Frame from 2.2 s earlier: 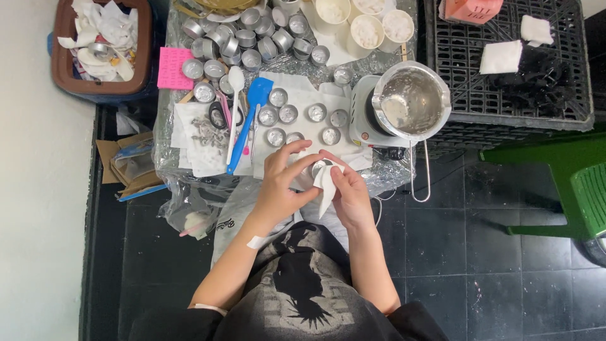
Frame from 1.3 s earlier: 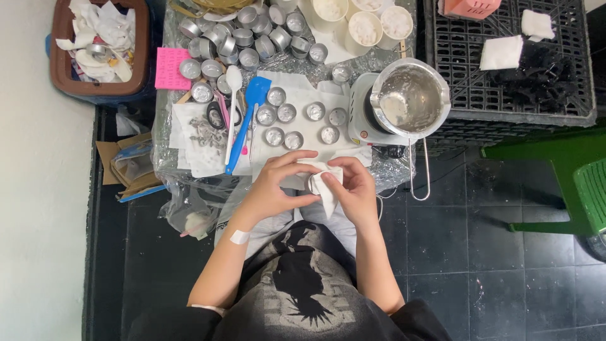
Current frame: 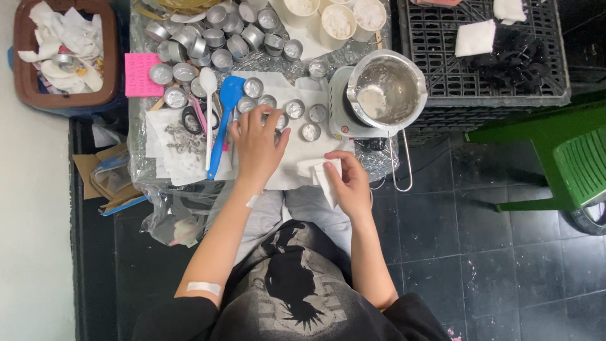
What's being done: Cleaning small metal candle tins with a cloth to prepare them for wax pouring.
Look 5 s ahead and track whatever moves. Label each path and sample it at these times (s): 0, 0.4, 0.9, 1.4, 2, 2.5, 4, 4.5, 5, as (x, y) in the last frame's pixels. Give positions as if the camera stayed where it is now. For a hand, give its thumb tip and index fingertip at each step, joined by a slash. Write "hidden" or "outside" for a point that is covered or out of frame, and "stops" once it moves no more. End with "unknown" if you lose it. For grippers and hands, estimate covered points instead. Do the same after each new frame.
white wiping cloth: (322, 176) (325, 176) (319, 175) (310, 163) (310, 171) (312, 172) (308, 170) (295, 174) (298, 169)
small metal candle tin: (294, 109) (305, 111) (292, 125) (295, 160) (294, 171) (293, 174) (290, 174) (290, 179) (296, 180)
left hand: (289, 133)/(280, 113) (300, 118)/(306, 86) (292, 116)/(294, 108) (303, 163)/(297, 149) (292, 166)/(288, 159) (300, 189)/(296, 159) (290, 188)/(287, 160) (288, 196)/(287, 156) (295, 194)/(291, 160)
right hand: (326, 166)/(327, 157) (330, 168)/(330, 157) (326, 167)/(325, 156) (317, 165)/(310, 151) (310, 170)/(308, 155) (312, 170)/(312, 157) (309, 178)/(305, 163) (294, 186)/(295, 165) (291, 184)/(299, 161)

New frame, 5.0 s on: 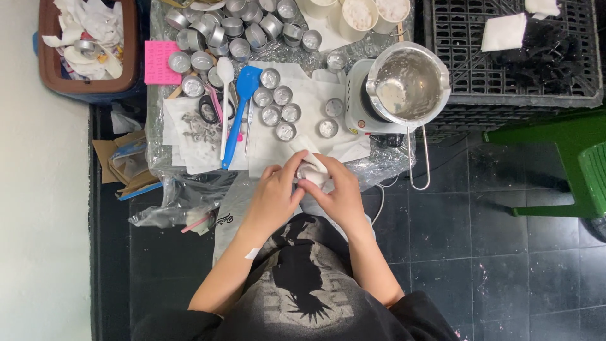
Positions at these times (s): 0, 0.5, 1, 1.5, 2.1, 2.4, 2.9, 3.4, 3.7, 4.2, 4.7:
white wiping cloth: (311, 163) (318, 166) (332, 168) (329, 165) (329, 160) (326, 164) (316, 175) (318, 183) (308, 187) (318, 181) (317, 181)
small metal candle tin: (308, 174) (306, 170) (309, 97) stops
small metal candle tin: (334, 107) (334, 107) (334, 107) (331, 101) (313, 162) (306, 162) (303, 171) (302, 174) (299, 176) (300, 173) (315, 121)
left hand: (307, 189)/(304, 153) (307, 179)/(310, 140) (314, 108)/(310, 77) (326, 118)/(324, 113) (314, 176)/(315, 148) (309, 180)/(307, 151) (306, 187)/(309, 150) (308, 191)/(300, 164) (301, 188)/(297, 170) (306, 187)/(299, 167) (316, 133)/(315, 115)
right hand: (303, 178)/(312, 155) (318, 170)/(318, 153) (333, 169)/(332, 157) (333, 170)/(329, 159) (333, 160)/(319, 145) (329, 163)/(320, 152) (316, 170)/(318, 160) (319, 182)/(322, 169) (305, 191)/(309, 180) (320, 186)/(317, 176) (318, 185)/(317, 175)

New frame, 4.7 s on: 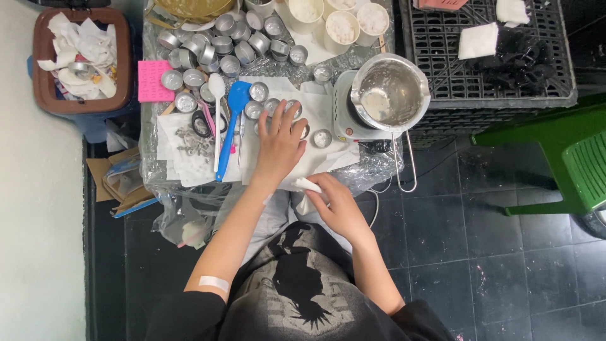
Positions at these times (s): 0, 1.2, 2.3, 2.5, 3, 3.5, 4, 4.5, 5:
white wiping cloth: (307, 189) (320, 189) (307, 183) (307, 183) (318, 186) (313, 181) (315, 182) (315, 186) (315, 181)
small metal candle tin: (322, 138) (305, 183) (296, 178) (295, 177) (289, 166) (290, 152) stops
left hand: (304, 143)/(302, 126) (309, 197)/(307, 168) (297, 190)/(296, 165) (298, 190)/(296, 165) (293, 177)/(284, 157) (291, 164)/(286, 144) (297, 167)/(296, 159) (291, 170)/(293, 156) (294, 176)/(294, 163)
right hand: (308, 193)/(307, 183) (318, 172)/(312, 166) (296, 188)/(303, 180) (296, 188)/(301, 177) (307, 181)/(312, 176) (307, 182)/(304, 171) (308, 180)/(305, 168) stops

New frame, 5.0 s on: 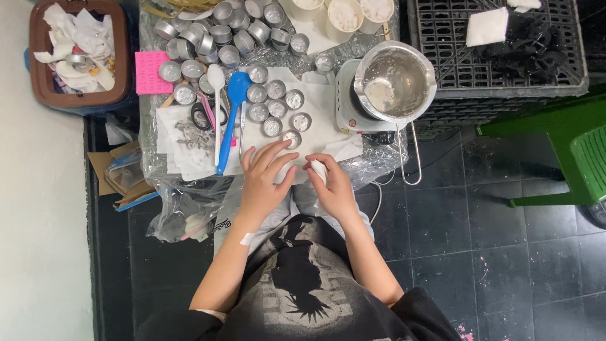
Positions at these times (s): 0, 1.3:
white wiping cloth: (317, 173) (313, 188)
left hand: (295, 169)/(295, 156) (314, 197)/(311, 174)

